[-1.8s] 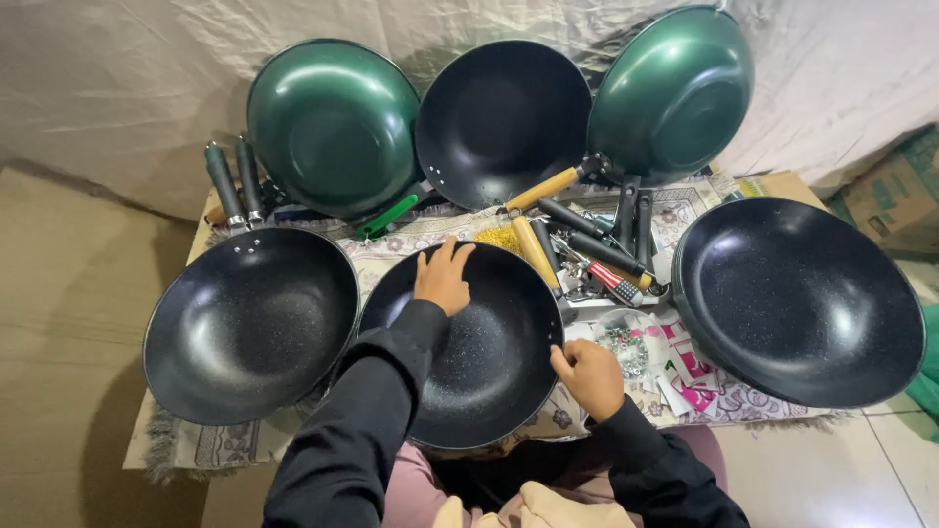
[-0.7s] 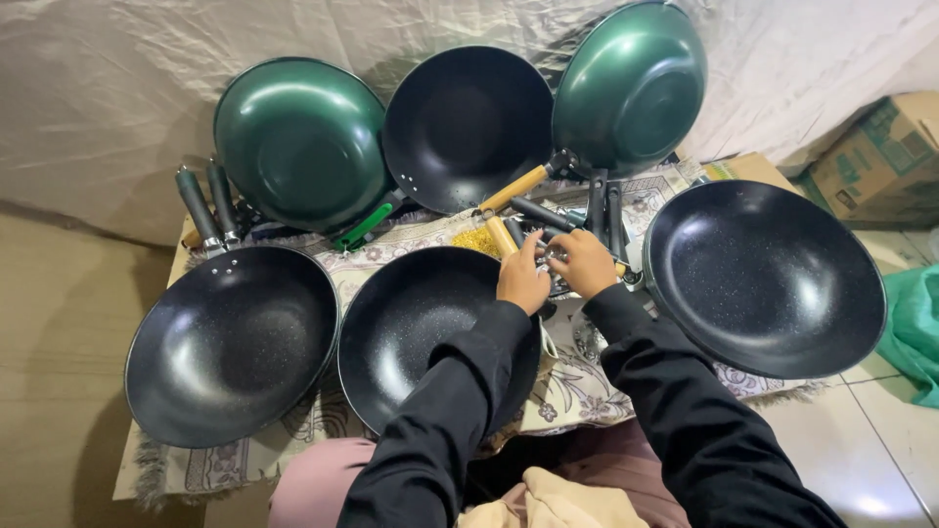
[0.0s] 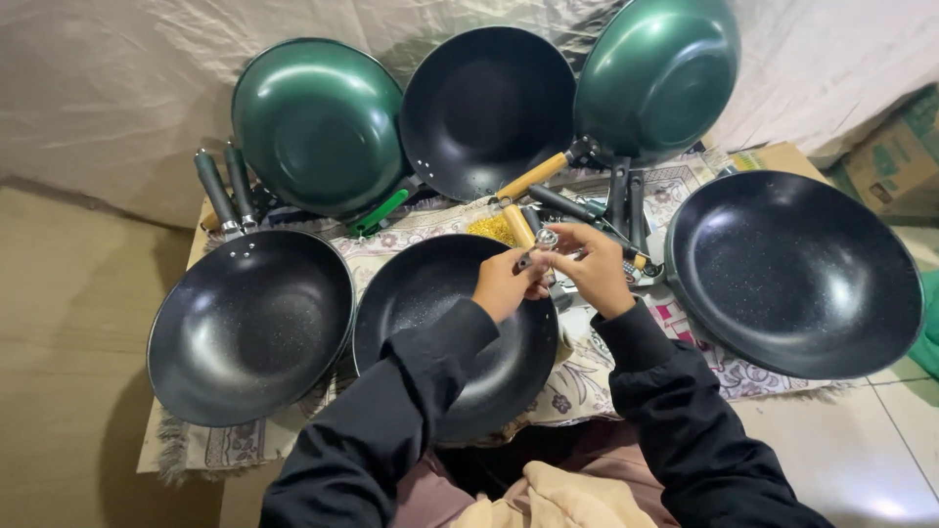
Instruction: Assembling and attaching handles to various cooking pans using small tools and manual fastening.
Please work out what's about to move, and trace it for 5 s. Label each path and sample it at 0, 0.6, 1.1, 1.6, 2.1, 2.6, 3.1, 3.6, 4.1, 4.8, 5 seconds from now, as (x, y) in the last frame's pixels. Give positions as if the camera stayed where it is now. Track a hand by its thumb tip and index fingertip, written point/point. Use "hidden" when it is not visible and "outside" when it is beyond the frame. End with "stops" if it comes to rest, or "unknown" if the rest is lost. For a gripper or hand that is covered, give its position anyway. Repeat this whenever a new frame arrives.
green wok with black interior, no handle: (455, 336) (455, 336) (455, 336) (453, 333) (471, 308) (456, 313) (450, 320) (444, 320) (448, 318) stops
metal handle bracket: (538, 249) (534, 273) (547, 278) (540, 288) (558, 236) (506, 246) (485, 248) stops
left hand: (556, 273)/(549, 265) (531, 286)/(533, 285) (534, 320)/(531, 310) (549, 372)/(536, 371) (508, 310)/(502, 301) (443, 248)/(445, 258) (450, 248)/(442, 258) (450, 252)/(441, 257) (453, 260)/(441, 259) (454, 262)/(440, 267) (452, 261)/(442, 271)
right hand: (534, 258)/(549, 229) (535, 271)/(539, 266) (550, 269)/(546, 273) (542, 285)/(536, 287) (555, 230)/(549, 234) (502, 238)/(500, 244) (478, 243)/(484, 232) (472, 247)/(476, 239) (482, 249)/(482, 239) (491, 281)/(492, 240) (490, 282)/(491, 244)

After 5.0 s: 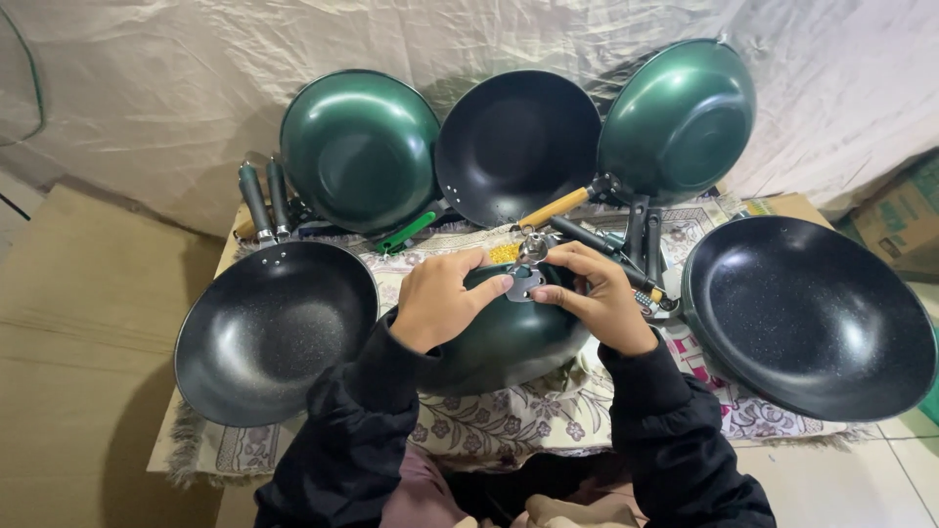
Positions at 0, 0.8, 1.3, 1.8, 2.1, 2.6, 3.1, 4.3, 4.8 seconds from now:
green wok with black interior, no handle: (496, 333) (496, 334) (502, 338) (518, 326) (522, 328) (520, 332) (519, 331) (515, 342) (514, 340)
metal handle bracket: (527, 268) (527, 272) (529, 274) (534, 273) (533, 275) (532, 281) (531, 275) (536, 292) (532, 295)
left hand: (502, 275)/(489, 284) (499, 279)/(491, 284) (515, 293)/(495, 285) (521, 288)/(496, 283) (521, 288)/(496, 284) (518, 292)/(495, 288) (519, 291)/(496, 287) (521, 303)/(503, 301) (519, 307)/(499, 304)
right hand: (534, 298)/(537, 262) (530, 301)/(537, 267) (538, 303)/(541, 269) (619, 273)/(622, 248) (646, 348)/(639, 340) (631, 360)/(623, 354) (627, 361)/(632, 357) (546, 263)/(543, 257) (529, 294)/(531, 299)

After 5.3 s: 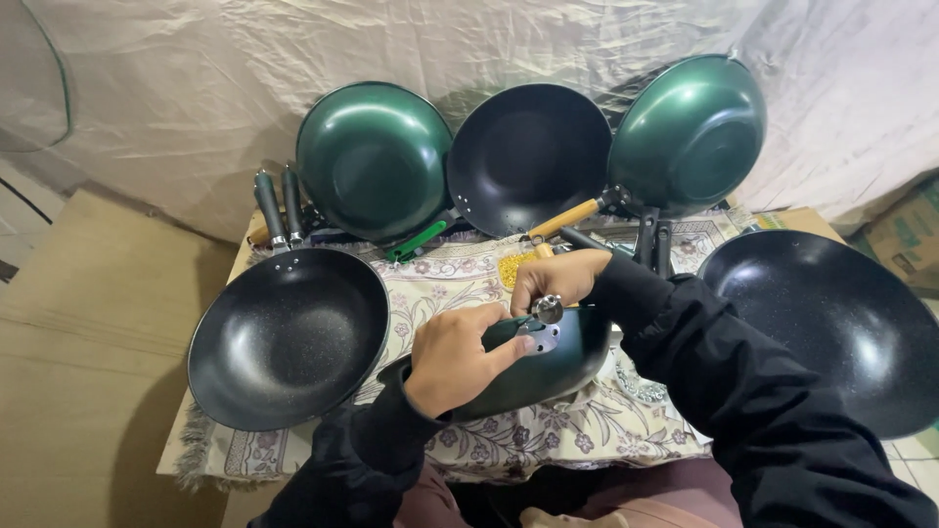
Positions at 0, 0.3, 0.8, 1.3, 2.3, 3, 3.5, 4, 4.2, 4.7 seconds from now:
green wok with black interior, no handle: (516, 365) (517, 368) (517, 371) (515, 366) (506, 374) (504, 394) (478, 379) (473, 372) (479, 371) (486, 354)
metal handle bracket: (543, 326) (543, 329) (543, 329) (538, 321) (523, 321) (534, 357) (567, 421) (571, 426) (577, 426) (585, 400)
left hand: (529, 339)/(507, 335) (530, 339)/(510, 338) (529, 339)/(505, 339) (522, 336)/(499, 336) (521, 347)/(509, 326) (515, 384)/(503, 375) (546, 427)/(531, 415) (544, 430)/(539, 414) (550, 428)/(546, 411) (559, 412)/(561, 405)
right hand: (535, 333)/(541, 334) (534, 334)/(539, 334) (531, 329)/(522, 329) (557, 307)/(510, 303) (535, 327)/(514, 309) (564, 360)/(520, 333) (575, 410)/(546, 383) (575, 405)/(547, 390) (580, 409)/(550, 391) (590, 395)/(568, 385)

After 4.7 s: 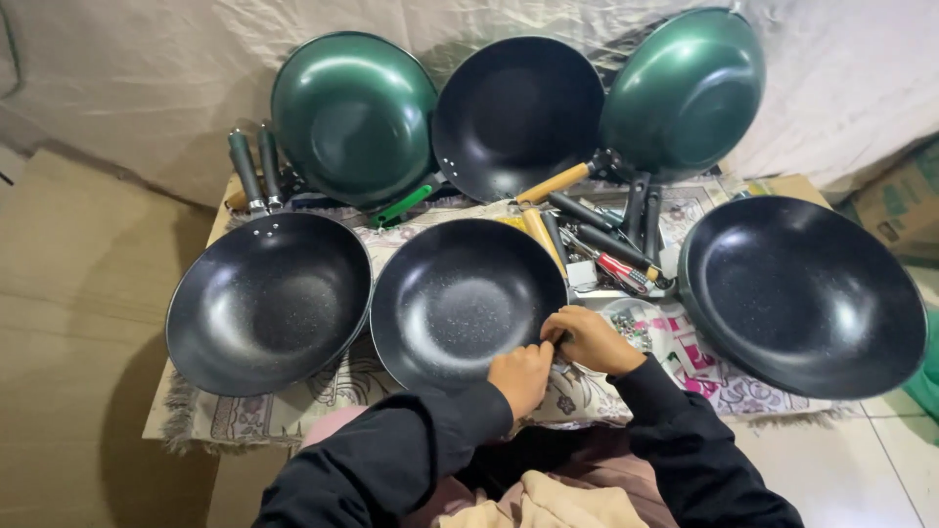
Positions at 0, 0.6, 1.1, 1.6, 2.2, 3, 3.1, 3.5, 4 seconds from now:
green wok with black interior, no handle: (468, 309) (478, 315) (477, 313) (476, 312) (509, 289) (468, 282) (468, 284) (470, 307) (464, 312)
metal handle bracket: (563, 353) (571, 369) (570, 363) (567, 369) (501, 270) (442, 247) (447, 253) (471, 287) (474, 298)
left hand: (538, 365)/(540, 358) (549, 372)/(552, 361) (550, 363)/(551, 362) (546, 367)/(546, 360) (502, 285)/(485, 281) (458, 271)/(451, 266) (464, 278)/(458, 271) (476, 305)/(471, 296) (475, 314)/(473, 307)
right hand: (569, 348)/(547, 339) (568, 368)/(569, 349) (574, 367)/(574, 347) (647, 350)/(639, 342) (622, 356)/(621, 349) (625, 342)/(634, 340) (624, 337)/(634, 333) (580, 281)/(589, 272) (507, 292)/(487, 282)

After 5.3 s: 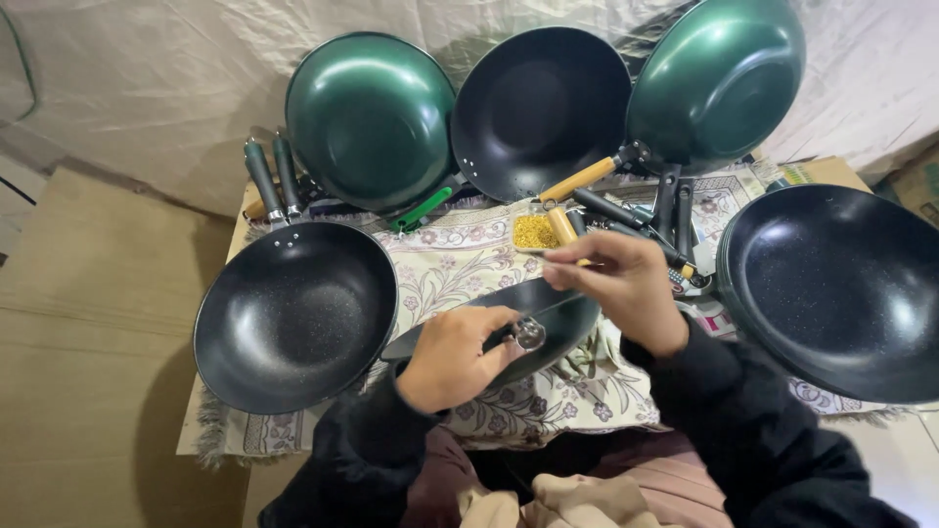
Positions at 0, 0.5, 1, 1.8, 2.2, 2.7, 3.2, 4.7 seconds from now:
green wok with black interior, no handle: (506, 331) (484, 327) (467, 319) (470, 318) (470, 318) (478, 331) (477, 328) (487, 321)
left hand: (518, 349)/(519, 323) (510, 343)/(514, 324) (502, 344)/(500, 326) (514, 345)/(508, 338) (516, 347)/(510, 338) (519, 351)/(514, 343) (522, 347)/(515, 340) (529, 339)/(518, 333)
right hand: (545, 271)/(551, 254) (510, 327)/(507, 323) (519, 326)/(506, 335) (520, 334)/(516, 336) (529, 333)/(518, 334) (525, 328)/(515, 330) (526, 334)/(514, 334) (553, 327)/(536, 324)

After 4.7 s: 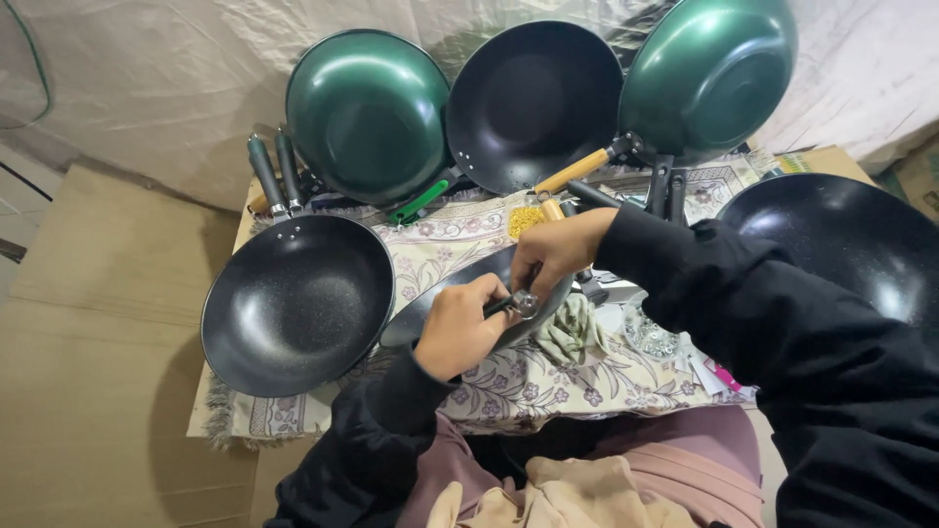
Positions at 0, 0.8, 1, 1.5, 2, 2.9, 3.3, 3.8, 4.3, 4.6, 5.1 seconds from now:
green wok with black interior, no handle: (472, 299) (493, 317) (490, 320) (489, 326) (511, 302) (519, 291) (520, 293) (521, 293) (516, 292) (509, 292) (505, 291)
metal handle bracket: (522, 304) (505, 261) (503, 263) (507, 263) (521, 250) (517, 283) (518, 284) (520, 286) (518, 285) (511, 284) (508, 286)
left hand: (513, 317)/(502, 310) (499, 277)/(490, 267) (499, 282)/(491, 268) (510, 285)/(502, 300) (524, 269)/(501, 291) (524, 295)/(495, 328) (520, 295)/(493, 329) (521, 298)/(500, 331) (520, 295)/(499, 327) (516, 293)/(495, 326) (513, 295)/(492, 329)
right hand: (537, 305)/(522, 303) (514, 265)/(516, 268) (516, 265)/(518, 269) (519, 264)/(513, 264) (541, 226)/(548, 190) (653, 323)/(649, 317) (659, 326)/(656, 323) (654, 337)/(648, 331) (648, 341)/(642, 339) stops

